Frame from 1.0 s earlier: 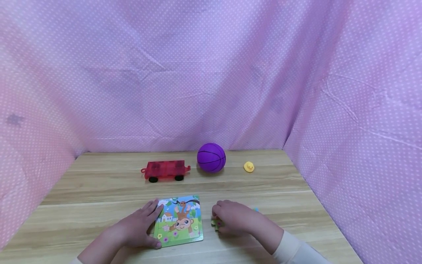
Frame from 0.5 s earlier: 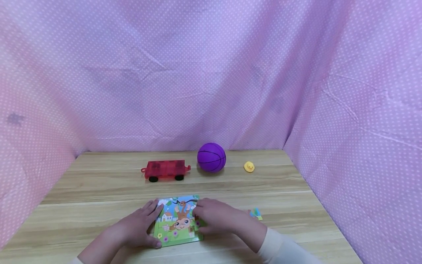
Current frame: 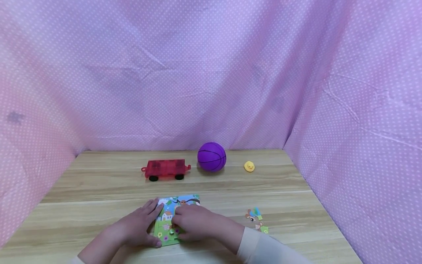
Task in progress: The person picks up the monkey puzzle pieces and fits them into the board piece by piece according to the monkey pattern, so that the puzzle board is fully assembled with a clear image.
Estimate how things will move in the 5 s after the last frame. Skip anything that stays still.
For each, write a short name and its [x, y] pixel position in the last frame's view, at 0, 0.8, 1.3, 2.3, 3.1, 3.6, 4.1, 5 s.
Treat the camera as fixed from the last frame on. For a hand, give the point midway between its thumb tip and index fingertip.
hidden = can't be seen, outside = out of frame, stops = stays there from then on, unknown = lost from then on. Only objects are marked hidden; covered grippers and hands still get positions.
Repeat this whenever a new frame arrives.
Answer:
blue puzzle piece with monkey eye and tree: [254, 215] [254, 215] [254, 215] hidden [254, 215] [249, 214] [241, 212] [207, 213]
right hand: [174, 235] [173, 247] [174, 252] [225, 209] [256, 220] [249, 218] [242, 215] [207, 209]

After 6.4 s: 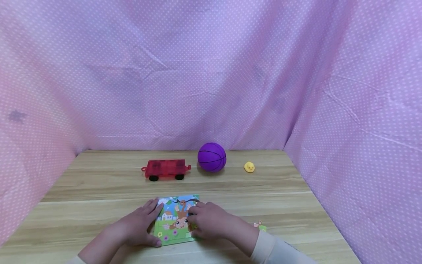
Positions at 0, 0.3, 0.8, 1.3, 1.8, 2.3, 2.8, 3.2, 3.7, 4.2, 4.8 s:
green puzzle piece with yellow flower: [261, 227] [261, 227] [261, 227] [262, 232] [237, 221] [206, 218] [193, 228] [192, 227] [193, 229] stops
right hand: [186, 232] [187, 232] [225, 221] [254, 230] [234, 225] [202, 218] [189, 225] [186, 226] [187, 233] [189, 242] unknown

